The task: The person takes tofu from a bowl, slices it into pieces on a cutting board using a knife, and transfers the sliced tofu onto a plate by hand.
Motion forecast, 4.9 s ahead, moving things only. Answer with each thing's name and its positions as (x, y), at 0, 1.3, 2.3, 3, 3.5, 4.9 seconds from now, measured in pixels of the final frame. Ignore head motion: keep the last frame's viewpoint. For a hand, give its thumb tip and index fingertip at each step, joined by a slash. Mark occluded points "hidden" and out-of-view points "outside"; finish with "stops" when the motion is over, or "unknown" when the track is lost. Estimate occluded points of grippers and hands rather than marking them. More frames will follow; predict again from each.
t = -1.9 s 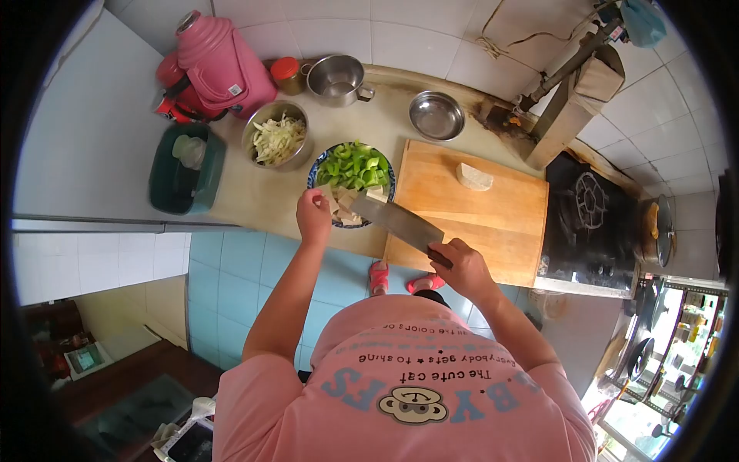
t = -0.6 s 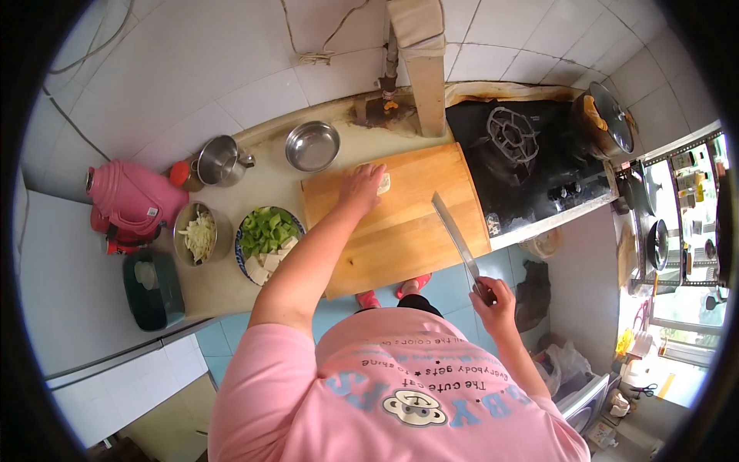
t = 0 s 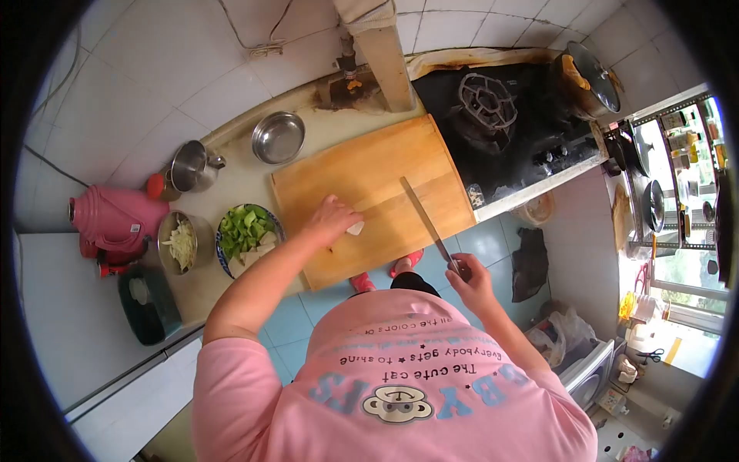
steel cleaver with dark handle: (430, 225) (371, 237) (370, 238) (379, 215) (393, 218) (396, 233)
left hand: (343, 234)/(355, 221) (339, 223)/(328, 220) (338, 225)/(327, 220) (340, 223)/(327, 218) (363, 216)/(366, 179) (321, 211)/(309, 208)
right hand: (448, 272)/(453, 258) (401, 261)/(397, 246) (396, 260)/(393, 247) (408, 246)/(406, 228) (428, 244)/(421, 231) (437, 276)/(436, 258)

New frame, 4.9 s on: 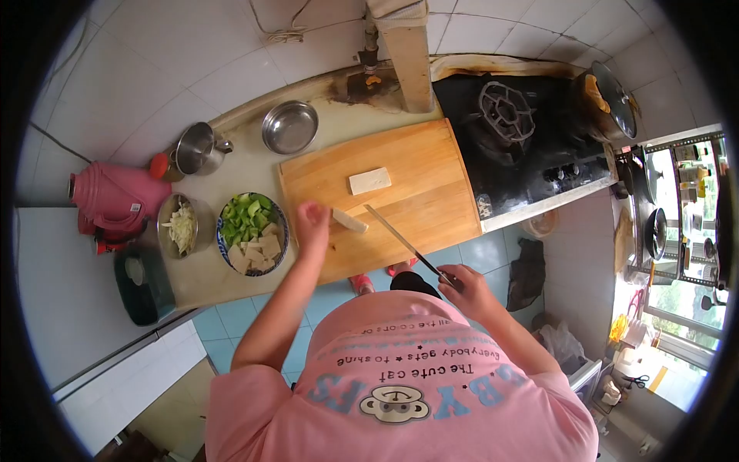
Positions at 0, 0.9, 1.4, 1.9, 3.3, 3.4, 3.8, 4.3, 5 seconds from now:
steel cleaver with dark handle: (403, 240) (377, 242) (376, 241) (374, 239) (386, 238) (394, 235) (404, 239) (408, 260) (444, 212)
white tofu block: (349, 219) (349, 220) (349, 220) (347, 222) (334, 230) (331, 235) (330, 231) (328, 224) (328, 224)
white tofu slice: hidden hidden hidden hidden (362, 215) (372, 212) (379, 219) (380, 243) (355, 222)
left hand: (328, 208)/(316, 203) (346, 222)/(335, 218) (345, 221)/(335, 217) (346, 222)/(335, 216) (327, 228)/(326, 217) (320, 226)/(330, 215) (350, 214)/(338, 188) (382, 253)/(390, 223) (354, 214)/(356, 208)
right hand: (440, 287)/(441, 269) (406, 270)/(405, 254) (405, 270)/(404, 253) (400, 267)/(401, 250) (420, 275)/(418, 257) (428, 270)/(427, 254) (442, 269)/(437, 257) (447, 282)/(443, 275) (472, 257)/(473, 245)

